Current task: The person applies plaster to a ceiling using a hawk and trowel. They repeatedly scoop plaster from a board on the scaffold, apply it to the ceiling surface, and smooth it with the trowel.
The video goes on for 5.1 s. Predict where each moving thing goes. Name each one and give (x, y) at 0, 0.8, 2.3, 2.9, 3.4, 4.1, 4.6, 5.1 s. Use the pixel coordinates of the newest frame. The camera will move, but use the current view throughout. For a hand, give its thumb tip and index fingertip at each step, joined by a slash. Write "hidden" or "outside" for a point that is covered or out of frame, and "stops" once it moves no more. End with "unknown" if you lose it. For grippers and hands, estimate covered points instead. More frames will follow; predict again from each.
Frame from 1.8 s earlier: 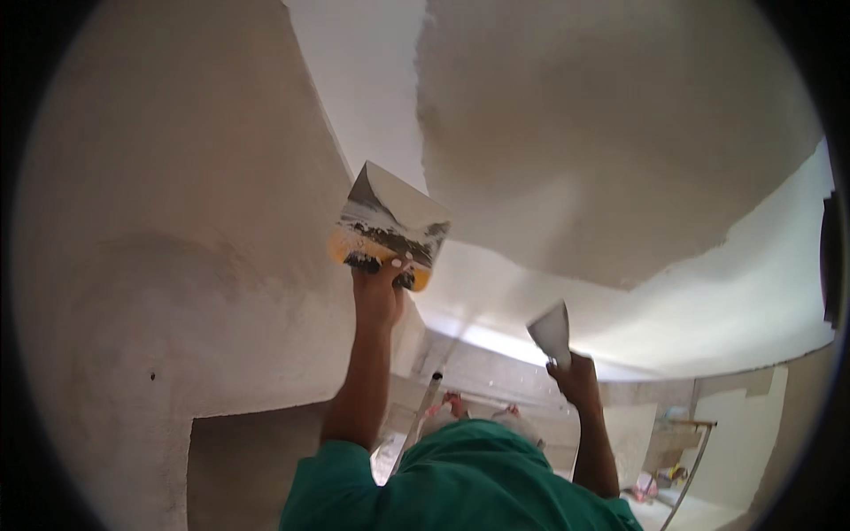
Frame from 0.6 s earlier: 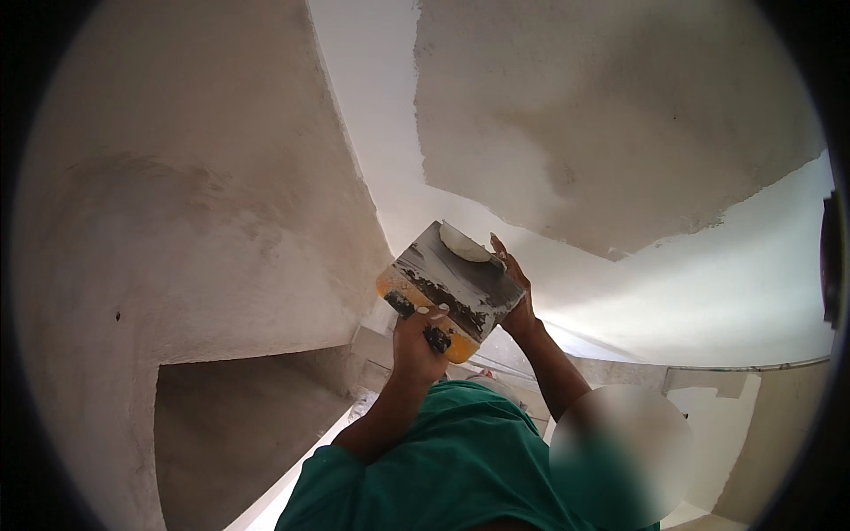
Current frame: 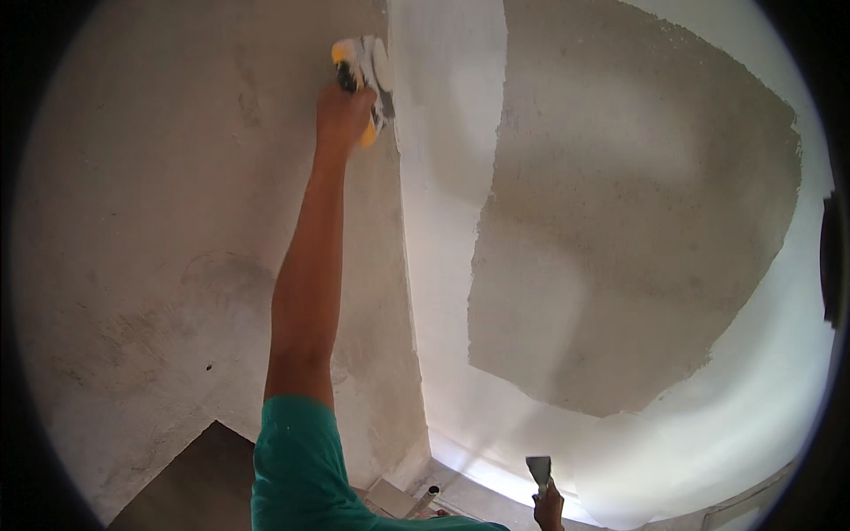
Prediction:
wide plastering blade with yellow-black grip: (368, 88) hidden (440, 233) (448, 386) (474, 395) (460, 242) (445, 129) (436, 237)
metal putty knife: (539, 473) (569, 482) (573, 466) (514, 408) (519, 409) (566, 457) stops
left hand: (372, 94)/(370, 98) outside (425, 246)/(431, 219) (453, 409)/(442, 386) (453, 408)/(471, 381) outside (418, 152)/(433, 118) (423, 251)/(440, 220)
right hand: (535, 496)/(549, 477) (556, 507)/(570, 489) (562, 490)/(572, 482) (516, 437)/(523, 437) (530, 443)/(534, 439) (552, 482)/(555, 486) (562, 479)/(565, 484) (559, 480)/(563, 484)

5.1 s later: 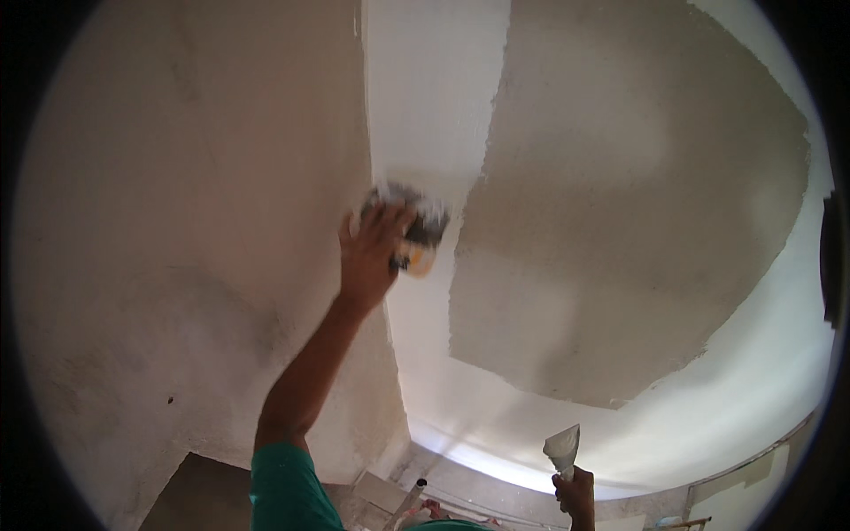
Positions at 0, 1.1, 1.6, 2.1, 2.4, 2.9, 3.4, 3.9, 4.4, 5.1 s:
wide plastering blade with yellow-black grip: (410, 227) hidden (409, 232) (433, 166) (449, 124) (421, 87) (418, 154) (417, 207) (433, 173) (428, 168)
left hand: (395, 243)/(416, 207) outside (384, 242)/(406, 206) outside (425, 145)/(452, 105) (393, 120)/(411, 69) outside (398, 224)/(412, 190) (413, 198)/(432, 150) outside

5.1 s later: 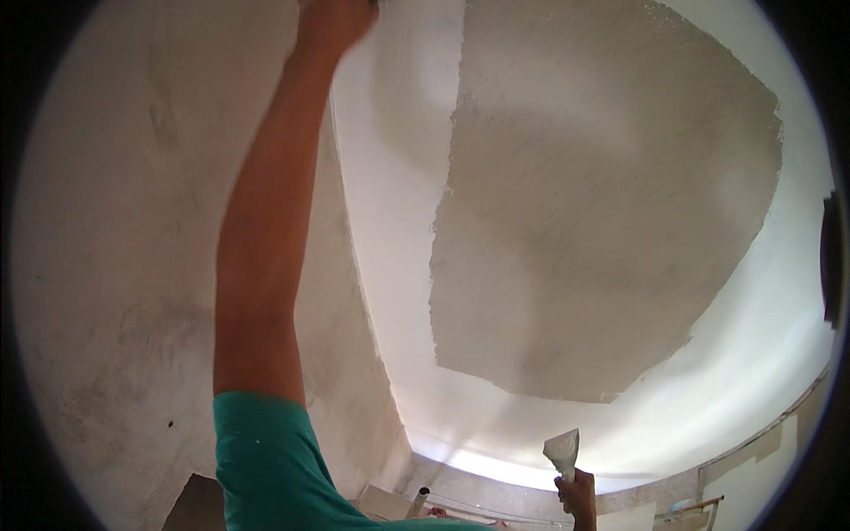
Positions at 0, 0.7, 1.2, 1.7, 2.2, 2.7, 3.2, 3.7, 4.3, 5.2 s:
wide plastering blade with yellow-black grip: (388, 185) (382, 181) (390, 240) (397, 286) (392, 293) (387, 299) (382, 305) (367, 42) (351, 12) (369, 238)
metal putty knife: (563, 453) (556, 453) (557, 456) (555, 454) (550, 454) (555, 459) (555, 463) (551, 458) (549, 454) (544, 453)
left hand: (351, 2)/outside (355, 202)/(376, 156) outside (382, 300)/(403, 272) outside (338, 97)/(360, 56) (371, 320)/(382, 295) (338, 80)/(356, 30) (333, 48)/outside (351, 250)/(366, 210)

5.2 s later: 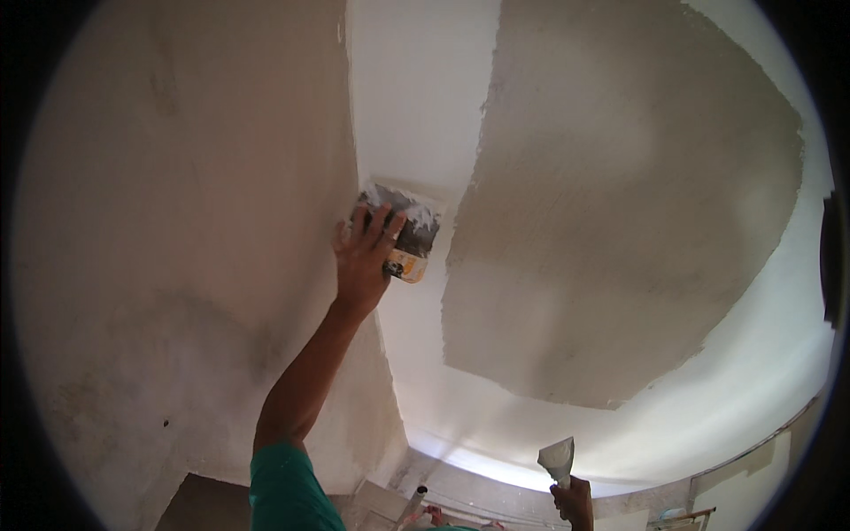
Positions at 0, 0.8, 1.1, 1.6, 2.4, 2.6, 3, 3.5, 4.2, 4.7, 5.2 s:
wide plastering blade with yellow-black grip: (402, 231) (440, 104) (413, 165) (408, 214) (402, 279) (432, 120) (470, 14) (449, 42) (424, 80) (416, 152) (411, 218)
left hand: (382, 242)/(401, 202) (416, 134)/(440, 87) (389, 184)/(411, 139) outside (390, 294)/(407, 262) (407, 154)/(430, 99) (432, 41)/outside outside (395, 105)/(425, 50) (419, 28)/outside (395, 237)/(411, 197)

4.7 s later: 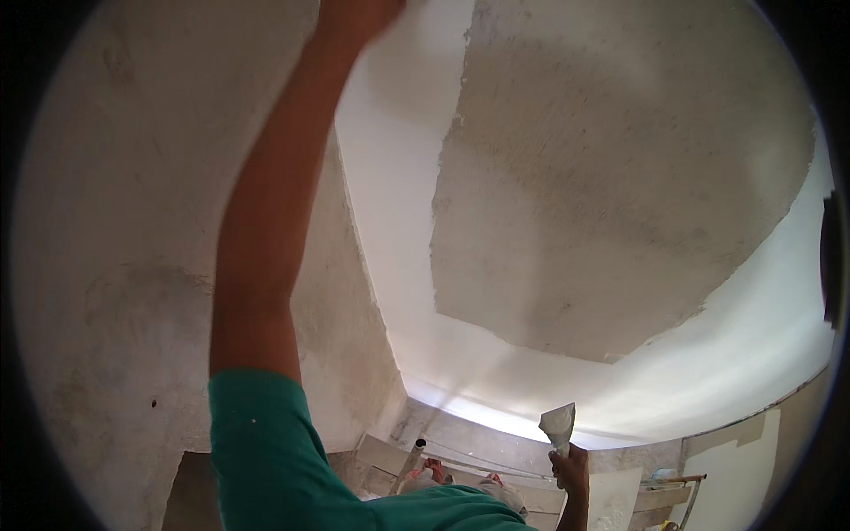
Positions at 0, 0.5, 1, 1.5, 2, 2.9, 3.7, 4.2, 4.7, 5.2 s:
wide plastering blade with yellow-black grip: (384, 86) (381, 159) (378, 104) (376, 49) (379, 245) (404, 399) (361, 408) (302, 382) (145, 248) (113, 36)
metal putty knife: (559, 427) (559, 424) (556, 425) (554, 422) (558, 428) (517, 408) (468, 389) (379, 391) (390, 383) (408, 396)
left hand: outside (365, 182)/(379, 136) outside (339, 53)/(359, 3) (368, 262)/(378, 235) (408, 420)/(395, 398) (358, 423)/(349, 409) (314, 404)/(303, 382) (147, 260)/(128, 245) (113, 42)/(122, 26)
right hand: (552, 454)/(554, 457) (553, 451)/(556, 454) (549, 452)/(552, 455) (549, 452)/(553, 455) (554, 454)/(559, 458) (526, 440)/(529, 437) (481, 422)/(482, 420) (390, 426)/(395, 428) (398, 415)/(404, 418) (409, 424)/(412, 426)

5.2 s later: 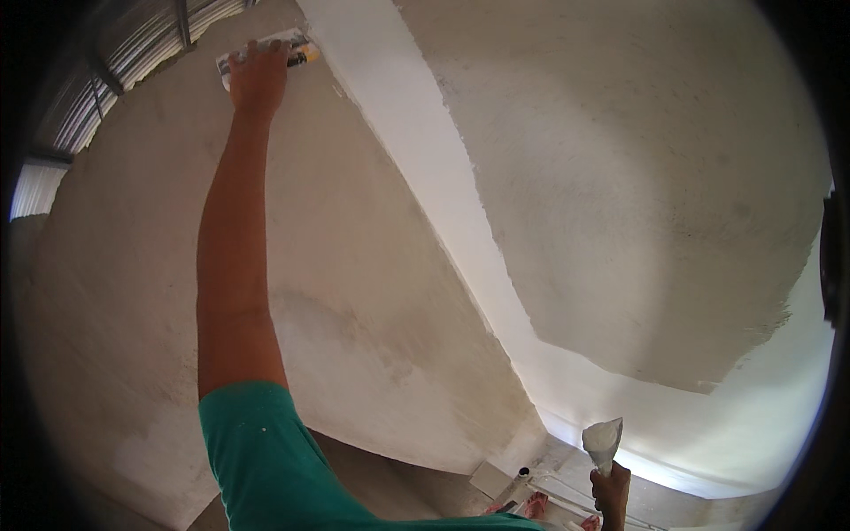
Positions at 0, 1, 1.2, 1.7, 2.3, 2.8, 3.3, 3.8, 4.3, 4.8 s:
wide plastering blade with yellow-black grip: (270, 53) (288, 129) (273, 61) (283, 51) (308, 83) (312, 146) (419, 344) (459, 496) (495, 453) (561, 469)
metal putty knife: (603, 443) (606, 444) (607, 445) (606, 446) (615, 454) (625, 448) (610, 444) (603, 447) (625, 454) (652, 437)
left hand: (273, 58)/(278, 44) (297, 142)/(304, 115) (284, 70)/(293, 45) (289, 57)/(294, 45) (317, 95)/(316, 92) (298, 162)/(295, 145) (404, 352)/(402, 347) (467, 488)/(461, 485) (492, 454)/(491, 455) (542, 474)/(548, 461)
right hand: (594, 473)/(596, 477) (597, 474)/(600, 477) (599, 475)/(601, 478) (597, 476)/(599, 478) (606, 483)/(608, 485) (616, 480)/(618, 482) (603, 475)/(606, 478) (590, 481)/(595, 485) (608, 484)/(612, 487) (626, 474)/(636, 468)

